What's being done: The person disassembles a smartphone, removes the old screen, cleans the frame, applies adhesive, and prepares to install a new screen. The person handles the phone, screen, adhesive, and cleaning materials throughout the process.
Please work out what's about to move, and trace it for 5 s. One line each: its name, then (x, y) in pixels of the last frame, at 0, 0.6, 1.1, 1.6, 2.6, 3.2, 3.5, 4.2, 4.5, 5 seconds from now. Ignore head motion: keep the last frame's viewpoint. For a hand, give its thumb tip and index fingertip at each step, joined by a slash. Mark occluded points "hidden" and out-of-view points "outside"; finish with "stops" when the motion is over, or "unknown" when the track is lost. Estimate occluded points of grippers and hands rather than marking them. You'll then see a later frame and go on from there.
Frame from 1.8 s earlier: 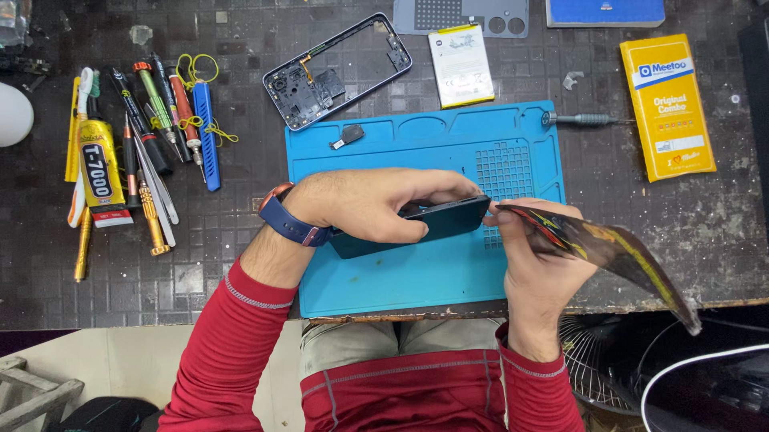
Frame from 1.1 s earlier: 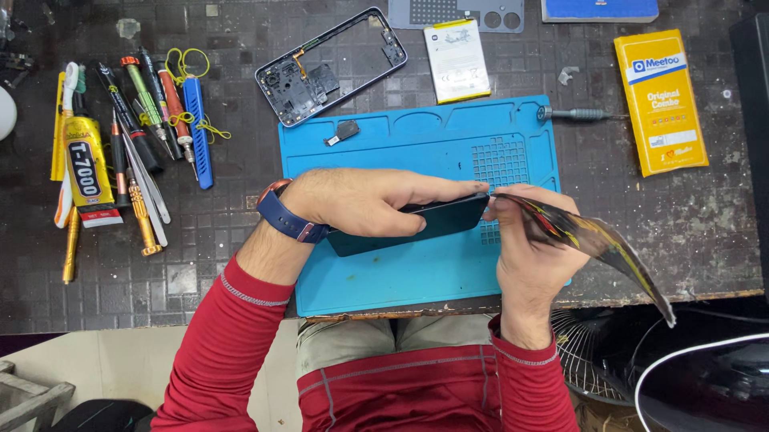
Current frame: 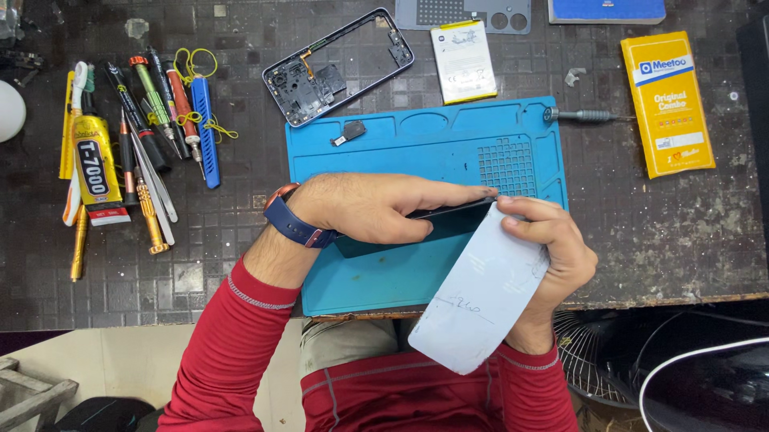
black printed plastic sheet with white back: (483, 288) (478, 293) (490, 297) (498, 297) (547, 302) (563, 302) (568, 301) (619, 260) (622, 240) (614, 214)
left hand: (426, 229)/(489, 190) (425, 232)/(489, 193) (424, 230)/(490, 193) (422, 231)/(495, 189) (427, 235)/(507, 196) (423, 235)/(495, 199) (423, 234)/(493, 201) (424, 237)/(496, 203) (428, 240)/(499, 206) (428, 244)/(500, 212)
right hand: (500, 218)/(509, 229) (495, 216)/(508, 223) (501, 214)/(515, 218) (500, 216)/(516, 216) (501, 217)/(520, 216) (493, 222)/(517, 219) (500, 219)/(519, 217) (504, 216)/(515, 212) (496, 216)/(511, 212) (488, 228)/(502, 216)

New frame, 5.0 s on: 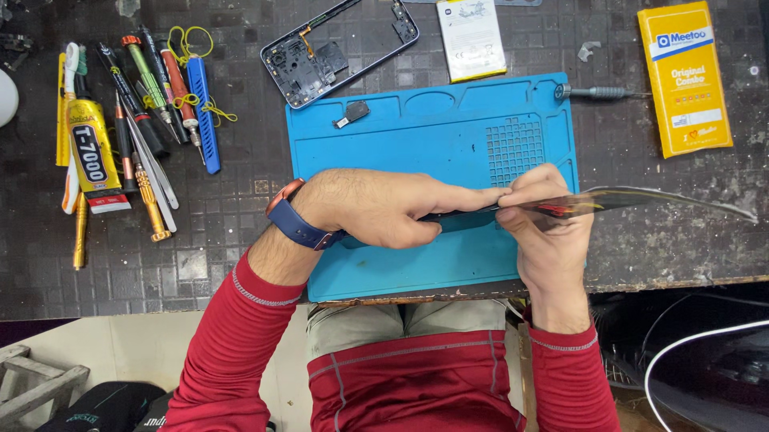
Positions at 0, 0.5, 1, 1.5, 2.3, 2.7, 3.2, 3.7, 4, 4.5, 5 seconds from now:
black smartphone screen assembly: (440, 221) (437, 221) (436, 222) (436, 223) (435, 228) (436, 228) (437, 225) (415, 221) (421, 210) (428, 217) (428, 222)
black printed plastic sheet with white back: (625, 199) (599, 237) (575, 243) (570, 238) (529, 258) (489, 295) (483, 313) (489, 294) (498, 270) (486, 130) (455, 118)
left hand: (432, 231)/(506, 198) (429, 232)/(506, 198) (427, 236)/(505, 200) (430, 237)/(498, 203) (432, 244)/(503, 217) (447, 247)/(504, 225) (420, 221)/(480, 144) (299, 134)/(301, 93) (377, 200)/(377, 169) (375, 191)/(376, 182) (381, 194)/(371, 194)
right hand: (494, 215)/(508, 202) (479, 221)/(494, 206) (466, 228)/(480, 209) (487, 223)/(503, 217) (473, 238)/(481, 224) (460, 246)/(472, 225) (452, 251)/(472, 229) (465, 234)/(483, 218) (486, 221)/(493, 200) (509, 185)/(521, 160) (531, 179)/(531, 155)

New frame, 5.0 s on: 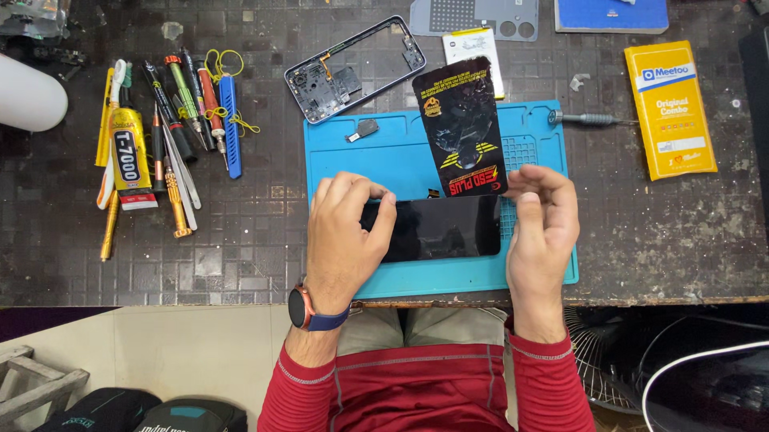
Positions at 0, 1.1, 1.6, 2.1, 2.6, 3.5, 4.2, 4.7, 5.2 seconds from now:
white plastic bottle: (22, 94) outside outside (73, 124) (501, 383) (513, 426) (497, 414) (501, 415) (475, 421)
small white bottle cap: hidden hidden hidden (34, 100) (587, 319) hidden hidden hidden hidden
left hand: (391, 199)/(381, 200) outside outside (200, 165)/(66, 120) (505, 341)/(506, 260) outside/(537, 411) (466, 422)/(525, 415) (474, 429)/(535, 415) (458, 429)/(529, 424)
right hand: (527, 191)/(527, 170) (551, 192)/(538, 170) (556, 193)/(539, 172) (562, 215)/(574, 191) (569, 307)/(585, 285) (606, 422)/(594, 387) (596, 417)/(586, 400) (593, 395)/(596, 384) (609, 389)/(621, 384)

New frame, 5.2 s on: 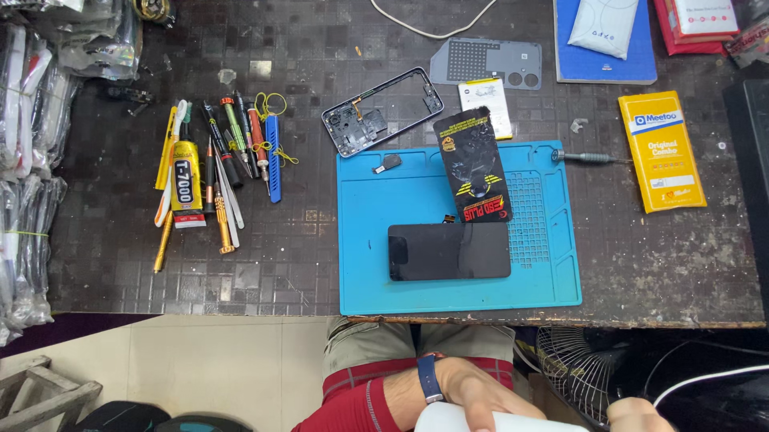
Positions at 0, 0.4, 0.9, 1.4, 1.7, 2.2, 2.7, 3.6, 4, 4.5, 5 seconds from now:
white plastic bottle: (493, 422) (517, 416) (552, 334) (579, 318) (576, 307) (595, 219) (581, 164) (592, 172) (713, 216) (747, 251) (696, 236)
small white bottle cap: hidden (695, 422) (652, 245) (638, 255) stops
left hand: outside outside (559, 397)/(543, 298) (589, 365)/(538, 271) (515, 368)/(518, 269) (450, 279)/(430, 215) (451, 279)/(426, 213) (451, 277)/(428, 212) (449, 275)/(427, 213) (448, 277)/(428, 215) (446, 287)/(441, 226)
right hand: (618, 405)/(629, 399) (669, 383)/(702, 389) (634, 266)/(666, 264) (510, 331)/(577, 289) (516, 310)/(610, 278) (559, 227)/(636, 195) (566, 174)/(547, 169) (564, 187)/(606, 150) (661, 222)/(720, 195) (712, 246)/outside (562, 224)/(557, 202)

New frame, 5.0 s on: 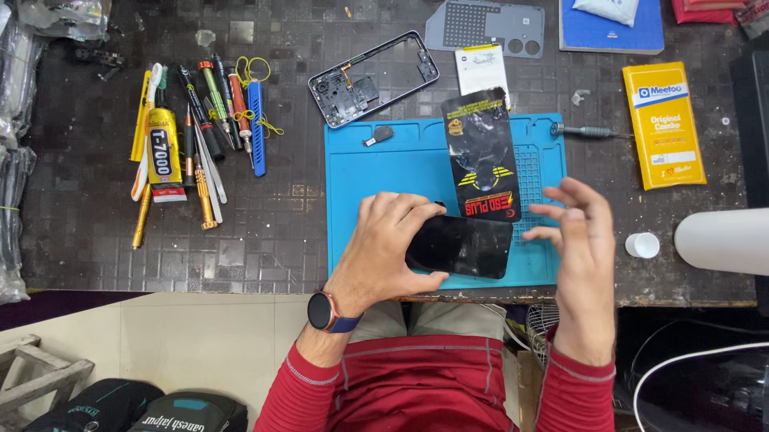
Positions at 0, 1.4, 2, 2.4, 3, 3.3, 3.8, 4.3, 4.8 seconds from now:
black smartphone screen assembly: (451, 245) (455, 252) (454, 249) (452, 250) (456, 245) (460, 242) (469, 241) (471, 241) (473, 231)
black printed plastic sheet with white back: (481, 156) (453, 163) (447, 174) (445, 171) (494, 159) (548, 160) (591, 238) (620, 220) (601, 184)
left hand: (441, 275)/(439, 210) (449, 281)/(414, 220) (453, 279)/(414, 226) (455, 280)/(415, 223) (452, 277)/(425, 213) (452, 273)/(430, 214) (449, 257)/(450, 241) (449, 255)/(450, 238) (455, 258)/(442, 211)
right hand: (569, 212)/(565, 187) (464, 225)/(471, 224) (454, 226)/(460, 220) (449, 230)/(457, 222) (503, 216)/(492, 196) (542, 222)/(529, 198) (555, 254)/(543, 240) (556, 257)/(548, 244) (554, 239)/(548, 224)

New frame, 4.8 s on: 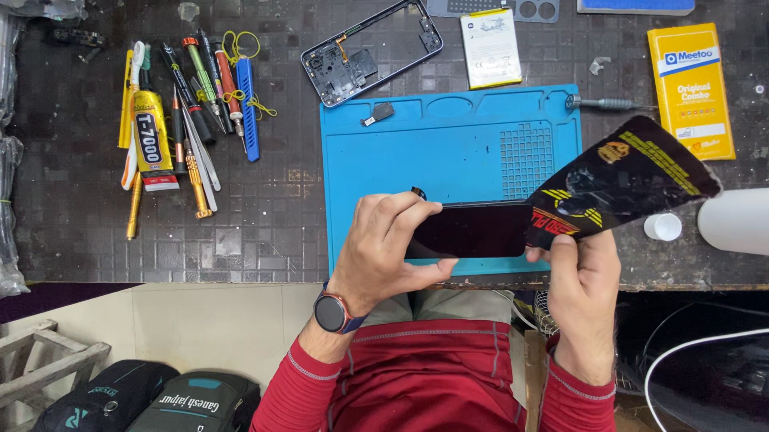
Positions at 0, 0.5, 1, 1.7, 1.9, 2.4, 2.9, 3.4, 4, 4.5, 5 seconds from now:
black smartphone screen assembly: (466, 230) (459, 227) (459, 224) (455, 216) (453, 211) (453, 209) (449, 202) (445, 199) stops
black printed plastic sheet with white back: (615, 182) (579, 167) (584, 169) (612, 184) (602, 210) (614, 202) (595, 177) (570, 176) (571, 167) stops
white plastic bottle: (743, 221) (743, 221) (743, 221) (743, 221) (743, 221) (743, 221) (743, 221) (738, 217) (677, 203) (705, 209) (734, 217)
left hand: (450, 254)/(433, 206) (448, 254)/(426, 197) (447, 253)/(420, 194) (448, 245)/(409, 189) (447, 242)/(408, 186) (447, 242)/(407, 179) (448, 239)/(414, 179) (443, 235)/(410, 177) stops
right hand: (560, 232)/(555, 215) (534, 234)/(536, 218) (532, 234)/(531, 222) (530, 229)/(524, 218) (523, 232)/(514, 225) (524, 228)/(519, 214) unknown

